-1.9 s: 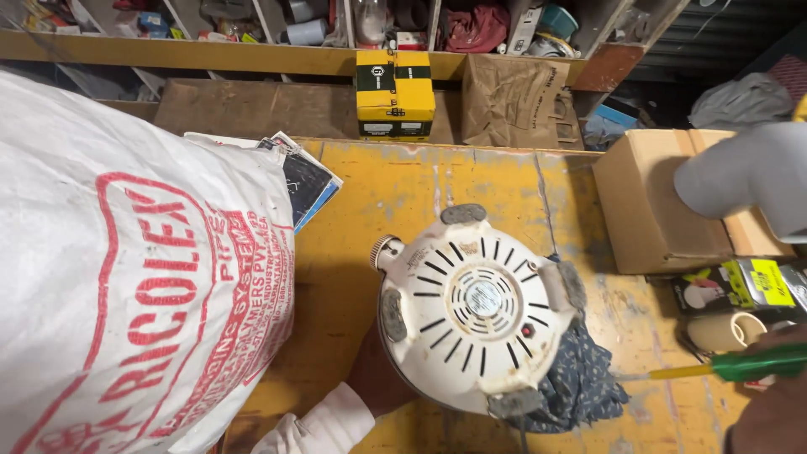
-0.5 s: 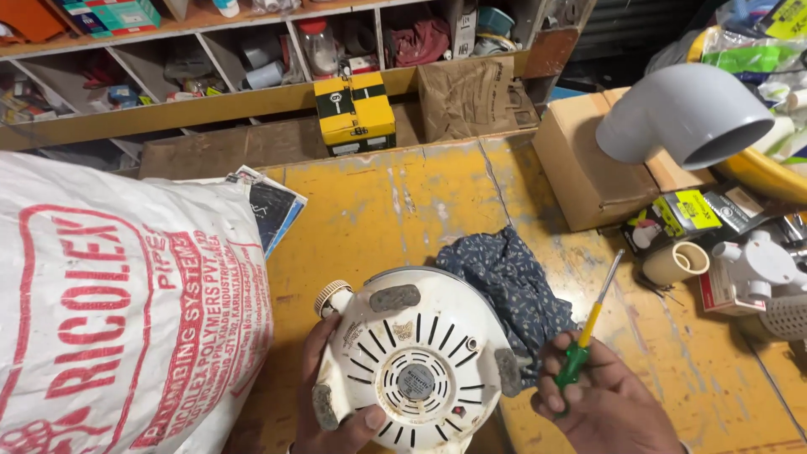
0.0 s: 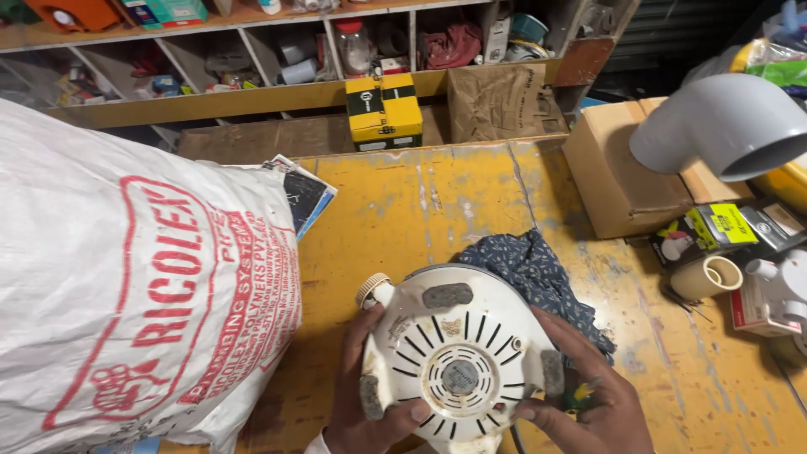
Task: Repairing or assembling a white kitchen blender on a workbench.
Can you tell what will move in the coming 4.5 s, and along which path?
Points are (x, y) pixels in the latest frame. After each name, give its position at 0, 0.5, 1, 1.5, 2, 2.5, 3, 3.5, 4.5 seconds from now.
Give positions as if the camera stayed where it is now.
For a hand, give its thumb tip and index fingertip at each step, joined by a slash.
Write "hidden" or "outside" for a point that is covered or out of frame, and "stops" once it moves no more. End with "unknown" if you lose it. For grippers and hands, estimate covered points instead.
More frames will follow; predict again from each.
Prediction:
white blender base: (456, 363) (467, 362) (470, 358) (474, 352) (478, 350) (471, 330) (445, 300) (429, 285) (448, 310)
green and yellow screwdriver: (580, 393) (583, 379) (582, 370) (589, 360) (587, 358) (605, 322) (537, 275) (556, 250) (557, 400)
left hand: (420, 408)/(378, 308) (433, 413)/(384, 320) (438, 416)/(386, 315) (440, 412)/(361, 299) (452, 406)/(390, 301) (445, 366)/(388, 279) (424, 318)/(379, 247) (391, 277)/(370, 223) (451, 391)/(424, 336)
right hand: (519, 405)/(540, 323) (531, 396)/(543, 317) (538, 385)/(544, 313) (544, 375)/(550, 306) (546, 373)/(550, 307) (552, 338)/(556, 283) (521, 280)/(527, 244) (523, 260)/(522, 239) (551, 425)/(544, 409)

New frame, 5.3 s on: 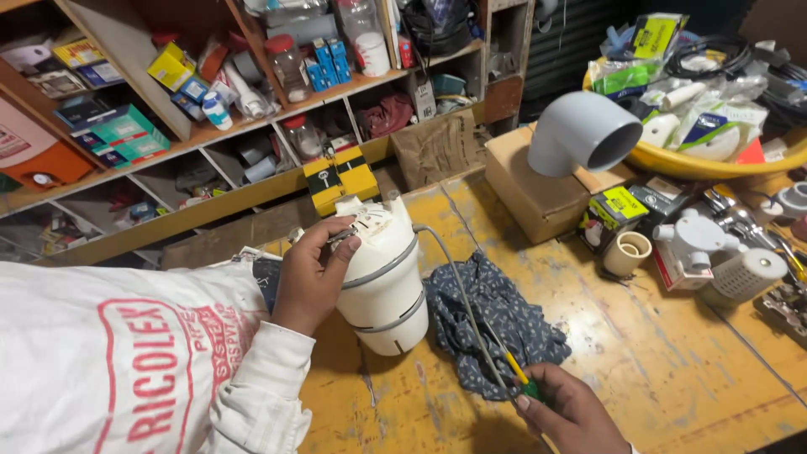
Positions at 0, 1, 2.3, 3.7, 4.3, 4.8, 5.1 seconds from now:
white blender base: (378, 277) (371, 275) (368, 272) (359, 269) (376, 278) stops
green and yellow screwdriver: (525, 382) (496, 407) (442, 304) (454, 330) (476, 336) (484, 346) (502, 360)
left hand: (355, 241)/(351, 226) (344, 237)/(338, 229) (336, 244)/(334, 238) (366, 300)/(347, 286) (388, 336)/(375, 328) (326, 329)/(299, 317) (297, 284)/(285, 261)
right hand: (519, 401)/(518, 383) (484, 424)/(489, 412) (413, 312)/(420, 288) (450, 346)/(447, 323) (470, 353)/(463, 329) (487, 363)/(483, 338) (503, 375)/(503, 351)

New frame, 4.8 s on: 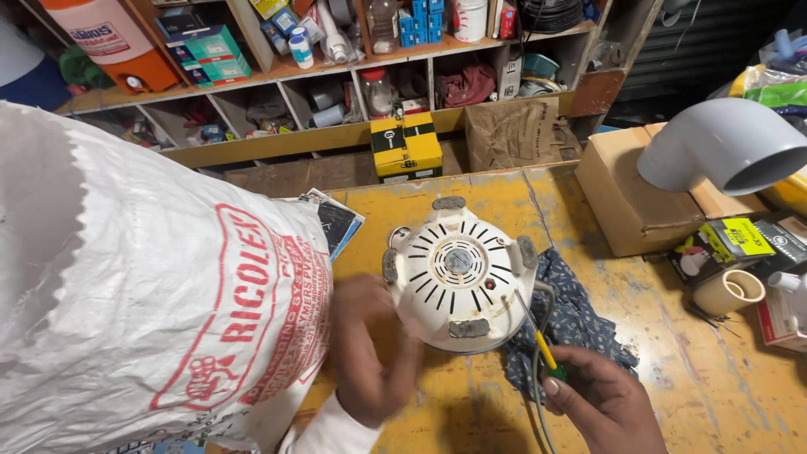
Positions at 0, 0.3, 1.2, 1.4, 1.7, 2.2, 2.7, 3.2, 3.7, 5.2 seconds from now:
green and yellow screwdriver: (552, 366) (559, 381) (610, 315) (646, 264) (685, 204) (644, 212) (548, 183) (532, 181) (555, 183) (567, 205)
left hand: (416, 322)/(390, 302) (377, 258)/(368, 230) (387, 259)/(374, 244) (383, 259)/(377, 245) (410, 277)/(377, 233) (418, 283)/(382, 239) (421, 282)/(387, 239) (419, 283)/(381, 240) (417, 283)/(379, 239) (522, 258)/(537, 244)
right hand: (553, 386)/(550, 357) (558, 398)/(562, 372) (610, 343)/(617, 303) (659, 294)/(692, 250) (723, 233)/(800, 159) (680, 179)/(766, 117) (556, 161)/(596, 113) (528, 187)/(558, 107) (550, 189)/(602, 115) (546, 230)/(614, 131)

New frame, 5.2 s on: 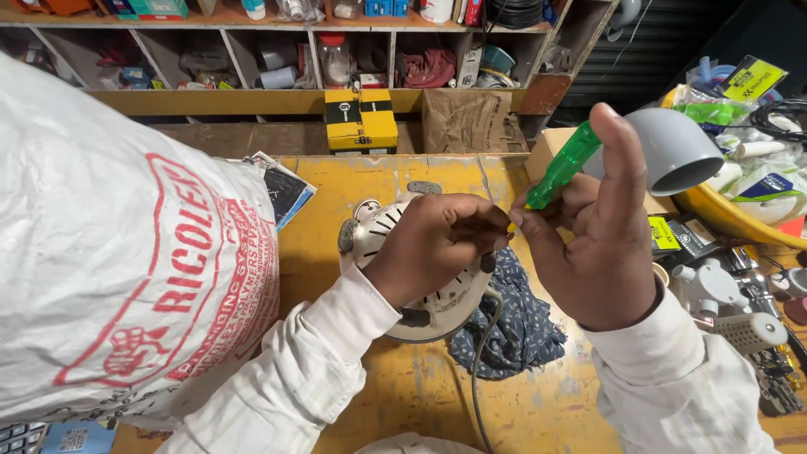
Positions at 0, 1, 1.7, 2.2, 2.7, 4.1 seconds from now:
green and yellow screwdriver: (549, 187) (540, 199) (592, 280) (658, 376) (581, 308) (582, 257)
left hand: (492, 240)/(508, 228) (382, 188)/(386, 171) (332, 324)/(322, 311) (335, 328)/(329, 311) (334, 337)/(329, 321) (321, 325)/(315, 308)
right hand: (522, 213)/(607, 115) (537, 212)/(598, 131) (588, 279)/(578, 276) (672, 341)/(670, 346) (600, 316)/(588, 294) (592, 270)/(658, 247)

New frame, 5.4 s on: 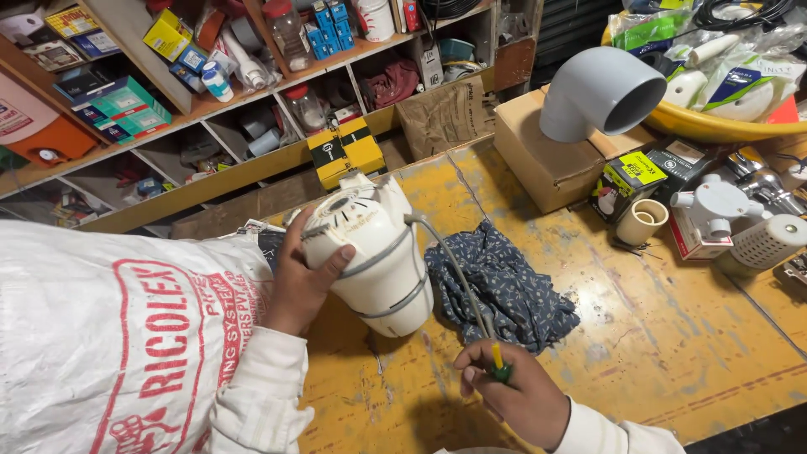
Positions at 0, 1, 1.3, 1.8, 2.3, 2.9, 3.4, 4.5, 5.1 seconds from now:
green and yellow screwdriver: (499, 367) (485, 353) (518, 317) (524, 305) (546, 293) (547, 311) (539, 320) (510, 295) (431, 375)
left hand: (351, 254)/(318, 208) (356, 268)/(308, 220) (396, 341)/(325, 254) (396, 338)/(320, 262) (348, 326)/(300, 261) (345, 268)/(354, 260) (369, 268)/(358, 273) (355, 273)/(352, 253) (261, 309)/(284, 292)
right hand: (469, 376)/(460, 372) (487, 370)/(479, 352) (512, 340)/(505, 319) (541, 327)/(544, 308) (572, 304)/(561, 293) (572, 318)/(565, 308) (566, 328)/(559, 317) (535, 311)/(531, 293) (458, 390)/(454, 372)

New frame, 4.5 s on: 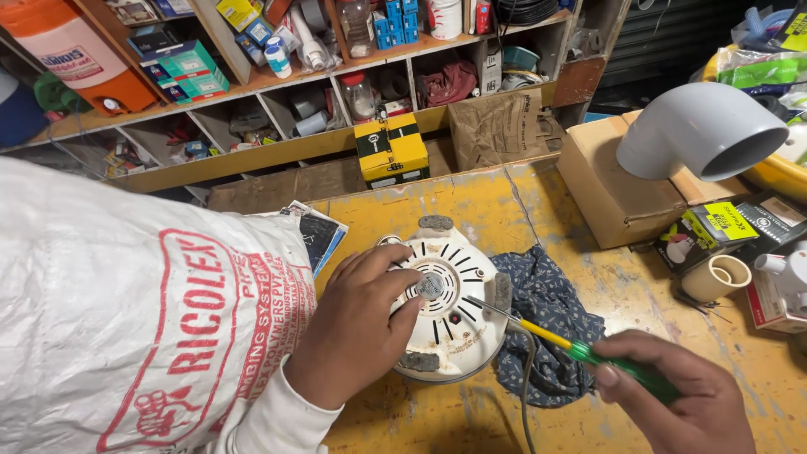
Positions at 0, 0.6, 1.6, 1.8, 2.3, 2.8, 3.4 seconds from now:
green and yellow screwdriver: (577, 351) (489, 438) (566, 438) (560, 434) (540, 447) (532, 423) (585, 332)
left hand: (418, 305)/(417, 281) (318, 336)/(343, 318) outside/(496, 440) outside/(492, 443) outside/(504, 443) (486, 443)/(485, 420) (407, 258)/(407, 233)
right hand: (607, 376)/(604, 354) (504, 448)/(501, 425) (593, 450)/(591, 433) (585, 451)/(584, 435) outside/(563, 438) (576, 442)/(568, 416) (537, 322)/(545, 312)

